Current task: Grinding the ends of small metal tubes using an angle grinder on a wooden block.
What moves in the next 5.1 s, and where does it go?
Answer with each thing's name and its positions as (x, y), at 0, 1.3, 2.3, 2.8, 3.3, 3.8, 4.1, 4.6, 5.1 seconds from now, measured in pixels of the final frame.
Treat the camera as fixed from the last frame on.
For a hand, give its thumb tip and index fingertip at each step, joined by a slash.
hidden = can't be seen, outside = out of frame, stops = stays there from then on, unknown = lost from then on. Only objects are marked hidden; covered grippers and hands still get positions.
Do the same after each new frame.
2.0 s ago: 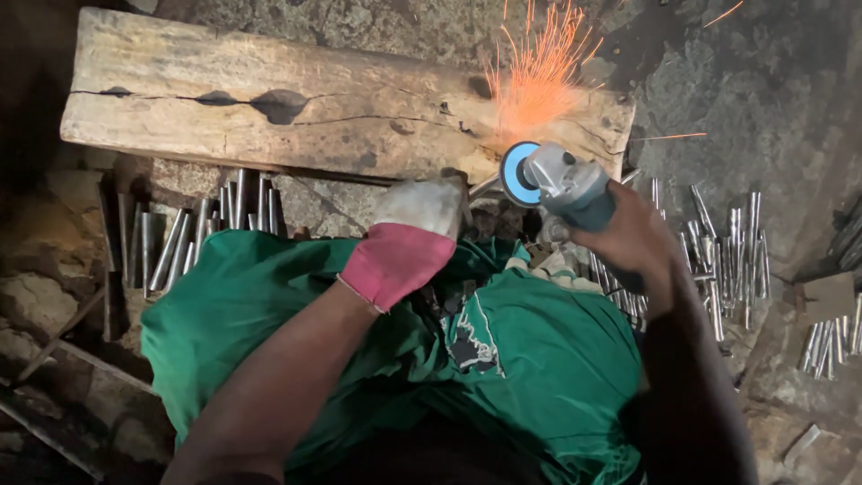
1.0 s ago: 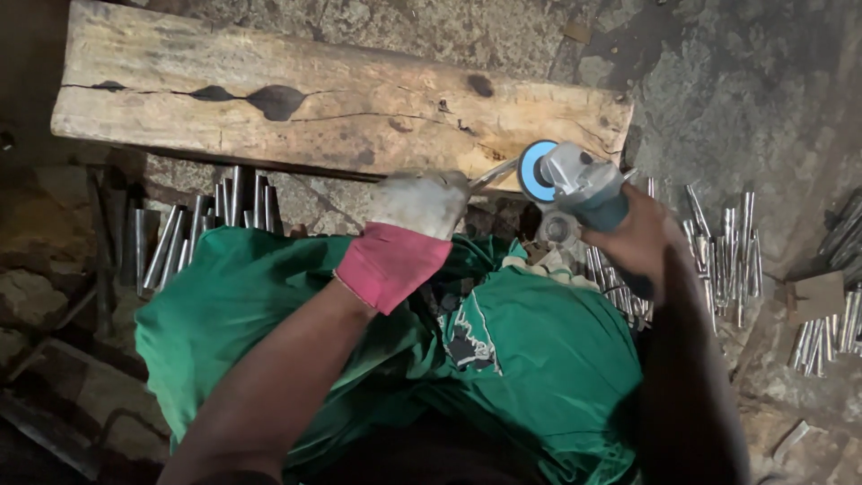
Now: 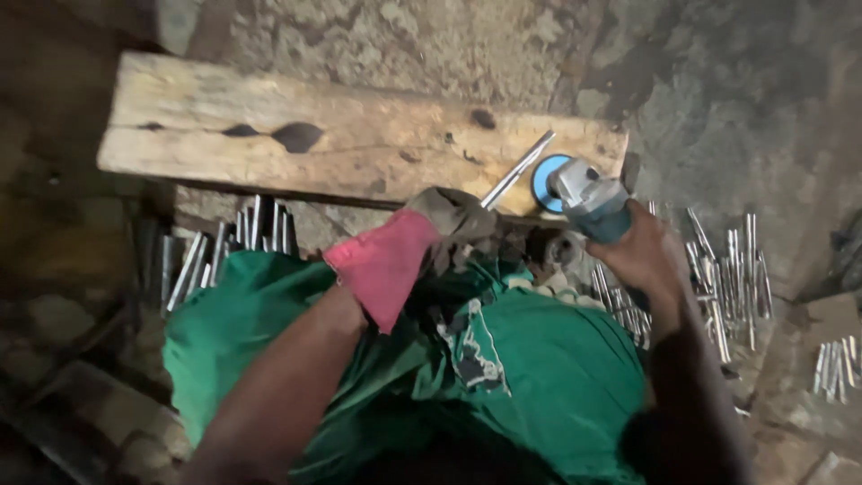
angle grinder with blue disc: (587, 197) (627, 196) (583, 205) (580, 198) (579, 203) (580, 188) (565, 181) (564, 172) (562, 179)
small metal tube: (513, 172) (412, 200) (493, 193) (493, 187) (491, 181) (489, 188) stops
left hand: (491, 222)/(483, 235) (380, 210)/(370, 221) (445, 231)/(437, 233) (421, 221)/(420, 228) (430, 220)/(433, 219) (449, 201)/(450, 199) (449, 202)/(446, 194) stops
right hand: (588, 248)/(620, 205) (609, 245)/(648, 214) (586, 254)/(612, 208) (579, 245)/(604, 207) (587, 251)/(604, 209) (580, 235)/(609, 200) (565, 231)/(590, 189) stops

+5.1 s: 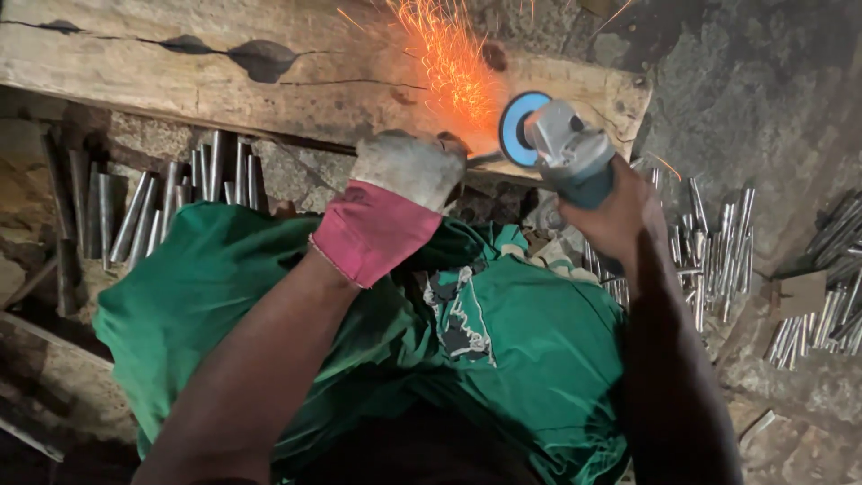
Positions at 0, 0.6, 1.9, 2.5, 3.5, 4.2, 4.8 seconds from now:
angle grinder with blue disc: (567, 148) (567, 186) (573, 178) (584, 159) (567, 160) (541, 170) (547, 156)
small metal tube: (482, 159) (489, 149) (485, 145) (490, 157) (486, 160) (489, 110) (396, 80)
left hand: (441, 171)/(441, 156) (435, 197)/(428, 182) (448, 165)/(444, 173) (438, 172)/(448, 148) (445, 180)/(450, 150) (422, 163)/(426, 159) (426, 104)/(405, 92)
right hand: (560, 205)/(592, 157) (572, 245)/(600, 194) (575, 234)/(601, 188) (573, 219)/(607, 180) (561, 224)/(593, 175) (543, 229)/(578, 176) (541, 219)/(582, 171)

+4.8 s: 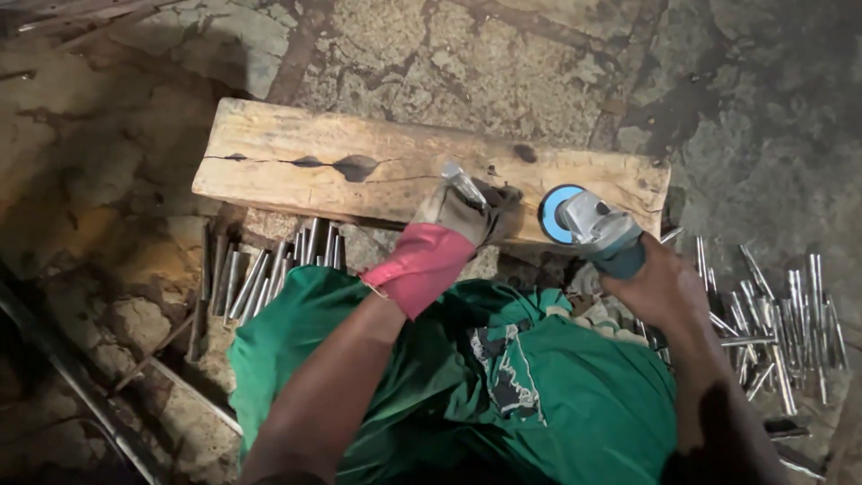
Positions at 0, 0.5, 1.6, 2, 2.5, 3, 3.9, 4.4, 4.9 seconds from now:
angle grinder with blue disc: (598, 229) (608, 234) (592, 229) (589, 226) (583, 231) (569, 236) (604, 225) (615, 233) (615, 233)
small metal tube: (466, 186) (473, 203) (528, 244) (529, 243) (525, 247) (522, 254) (538, 251) (537, 235) (542, 245)
left hand: (489, 199)/(474, 193) (439, 174)/(418, 174) (513, 258)/(495, 249) (514, 260)/(493, 250) (486, 268)/(489, 260) (487, 268)/(490, 259) (505, 262)/(501, 263) (479, 287)/(486, 271) (504, 262)/(495, 252)
right hand: (601, 282)/(636, 239) (614, 290)/(650, 244) (603, 284)/(627, 248) (593, 277)/(620, 244) (592, 282)/(622, 243) (584, 288)/(615, 246) (603, 273)/(634, 239) (620, 286)/(655, 243) (619, 285)/(658, 240)

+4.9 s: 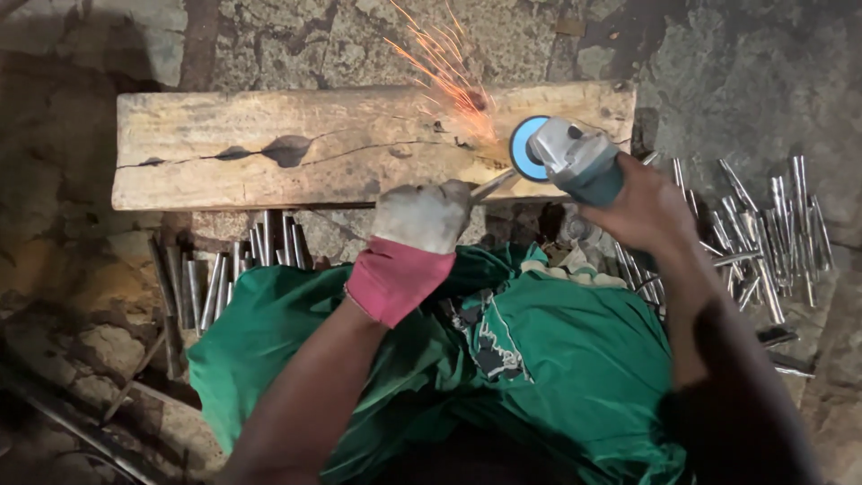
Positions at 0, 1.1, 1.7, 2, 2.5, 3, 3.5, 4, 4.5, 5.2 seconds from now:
angle grinder with blue disc: (572, 159) (550, 173) (568, 161) (578, 158) (581, 155) (569, 167) (569, 174) (559, 171) (560, 164) (552, 168)
small metal tube: (490, 186) (470, 178) (426, 158) (435, 181) (392, 157) (420, 180) (448, 174) (462, 176) (511, 169) (485, 164)
left hand: (454, 212)/(442, 203) (445, 210)/(449, 190) (475, 207)/(479, 199) (485, 194)/(482, 203) (350, 137)/(373, 146) (388, 185)/(397, 197) (415, 220)/(412, 214) (427, 234)/(430, 237) (455, 222)/(458, 228) (442, 215)/(441, 219)
right hand: (583, 213)/(619, 157) (562, 225)/(589, 174) (576, 217)/(612, 157) (578, 215)/(622, 163) (582, 213)/(622, 165) (574, 220)/(605, 170) (582, 224)/(593, 179) (570, 223)/(583, 173) (569, 215)/(583, 167) (566, 215)/(572, 168)

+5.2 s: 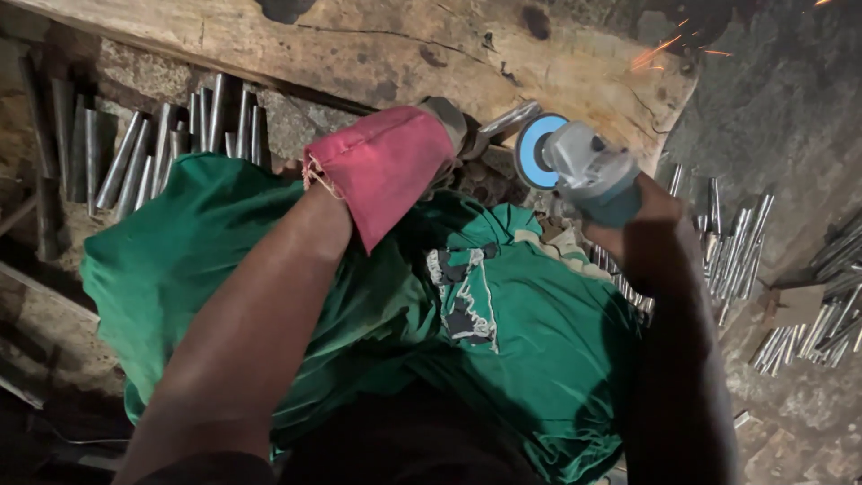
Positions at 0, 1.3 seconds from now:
small metal tube: (504, 123) (500, 144)
left hand: (432, 162)/(428, 166) (470, 150)/(463, 149)
right hand: (584, 227)/(609, 177) (588, 232)/(621, 196)

